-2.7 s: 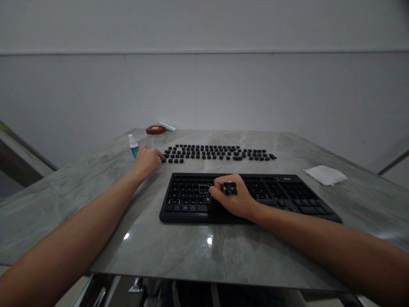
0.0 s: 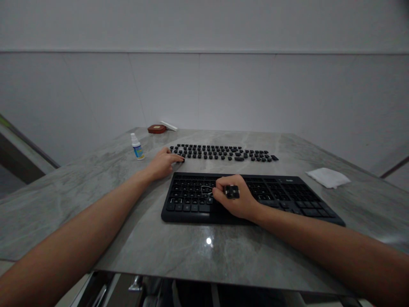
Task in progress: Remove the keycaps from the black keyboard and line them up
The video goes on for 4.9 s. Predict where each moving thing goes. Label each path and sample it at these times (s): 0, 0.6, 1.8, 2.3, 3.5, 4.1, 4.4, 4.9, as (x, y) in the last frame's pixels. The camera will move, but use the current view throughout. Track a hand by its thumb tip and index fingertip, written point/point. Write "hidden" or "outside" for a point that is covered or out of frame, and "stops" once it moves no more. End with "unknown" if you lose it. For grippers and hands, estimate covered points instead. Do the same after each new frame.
black keycap puller with wire loop: (229, 191) (231, 228) (223, 227) (218, 210) (222, 189) (224, 202) (222, 211) (221, 219)
left hand: (169, 164)/(184, 161) (198, 179)/(217, 180) (204, 204)/(208, 208) (207, 199)/(212, 203) (206, 198)/(208, 201) (207, 198)/(210, 199) (207, 204)/(210, 200) (213, 205)/(209, 203)
right hand: (216, 192)/(229, 199) (218, 213)/(228, 214) (221, 214)/(225, 214) (221, 211)/(227, 215) (220, 200)/(232, 204) (220, 205)/(232, 210) (223, 211)/(227, 213) (221, 213)/(223, 215)

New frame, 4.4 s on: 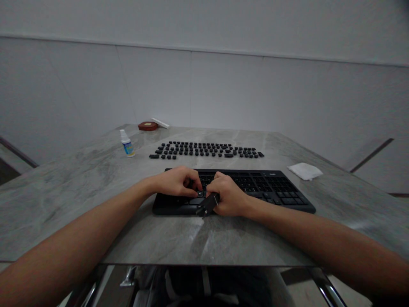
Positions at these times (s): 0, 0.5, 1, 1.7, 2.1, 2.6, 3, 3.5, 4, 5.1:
black keycap puller with wire loop: (210, 202) (209, 210) (208, 215) (209, 207) (213, 179) (212, 188) (223, 176) (221, 187) (233, 176) (231, 176)
small black keycap: (200, 194) (200, 194) (200, 194) (200, 194) (200, 194) (201, 193) (201, 192) (201, 191) (199, 175) (183, 162)
left hand: (197, 196)/(200, 193) (202, 198)/(199, 196) (199, 197)/(199, 195) (198, 197)/(199, 196) (199, 197)/(198, 195) (198, 196)/(197, 195) (199, 196)/(199, 195) (200, 195)/(199, 193) (201, 181)/(202, 177) (181, 164)/(179, 160)
right hand: (211, 202)/(215, 204) (210, 204)/(211, 206) (208, 204)/(210, 206) (208, 201)/(213, 205) (209, 189)/(218, 191) (207, 191)/(217, 196) (218, 182)/(229, 186) (214, 188)/(227, 193) (219, 178)/(231, 186) (218, 178)/(232, 186)

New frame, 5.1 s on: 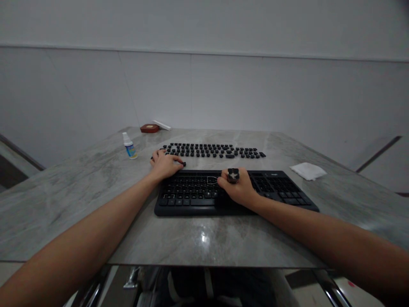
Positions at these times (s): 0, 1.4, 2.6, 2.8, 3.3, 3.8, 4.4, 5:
black keycap puller with wire loop: (231, 177) (230, 178) (228, 183) (228, 183) (228, 183) (224, 210) (226, 225) (224, 229)
left hand: (182, 165)/(180, 161) (184, 163)/(183, 165) (172, 165)/(179, 160) (171, 166)/(179, 160) (173, 166)/(183, 161) (191, 165)/(197, 162) (202, 199)/(209, 194) (203, 199)/(202, 200)
right hand: (219, 179)/(233, 187) (220, 180)/(233, 188) (219, 182)/(232, 190) (220, 183)/(233, 189) (219, 182)/(232, 190) (215, 199)/(224, 205) (212, 208)/(224, 210) (212, 205)/(223, 210)

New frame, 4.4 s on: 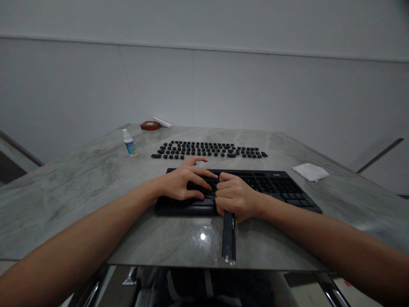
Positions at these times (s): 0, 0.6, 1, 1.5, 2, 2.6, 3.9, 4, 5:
black keycap puller with wire loop: (229, 226) (226, 230) (225, 227) (226, 225) (225, 216) (222, 193) (216, 183) (217, 183) (224, 199)
left hand: (203, 198)/(210, 193) (204, 198)/(204, 199) (205, 198)/(203, 199) (205, 197)/(204, 199) (206, 193)/(205, 195) (205, 190)/(206, 193) (206, 190)/(210, 188) (206, 190)/(208, 189) (206, 191)/(205, 192)
right hand: (215, 208)/(227, 211) (214, 205)/(225, 210) (214, 203)/(224, 208) (214, 204)/(224, 207) (217, 205)/(223, 207) (217, 196)/(228, 199) (218, 194)/(227, 196) (219, 194)/(226, 195) (220, 200)/(232, 199)

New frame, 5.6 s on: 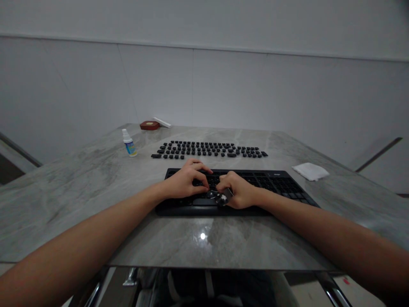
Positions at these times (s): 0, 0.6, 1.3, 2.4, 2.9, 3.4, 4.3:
black keycap puller with wire loop: (224, 196) (225, 205) (220, 214) (221, 214) (220, 215) (219, 194) (219, 180)
left hand: (206, 190)/(206, 192) (207, 190)/(207, 191) (207, 190)/(209, 193) (212, 198)/(210, 195) stops
right hand: (222, 199)/(232, 198) (224, 205)/(232, 204) (219, 203)/(224, 206) (219, 201)/(226, 205) (218, 202)/(226, 205) (216, 195)/(227, 198) (214, 187)/(224, 196)

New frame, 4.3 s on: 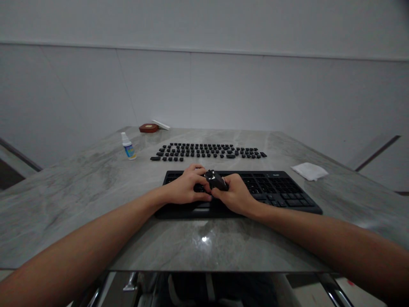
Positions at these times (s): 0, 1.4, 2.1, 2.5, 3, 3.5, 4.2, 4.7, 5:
black keycap puller with wire loop: (217, 182) (219, 177) (219, 172) (219, 184) (220, 181) (229, 180) (238, 181) (240, 185) (240, 185)
left hand: (210, 201)/(210, 195) (212, 195)/(210, 194) (212, 194)/(208, 195) (214, 194)/(212, 195) (212, 191)/(212, 189) (212, 186)/(213, 186) (213, 183)/(216, 181) (214, 185)/(216, 182) (213, 187)/(218, 184)
right hand: (213, 189)/(223, 198) (214, 188)/(223, 195) (216, 187)/(223, 192) (216, 189)/(224, 199) (217, 188)/(225, 195) (222, 182)/(235, 192) stops

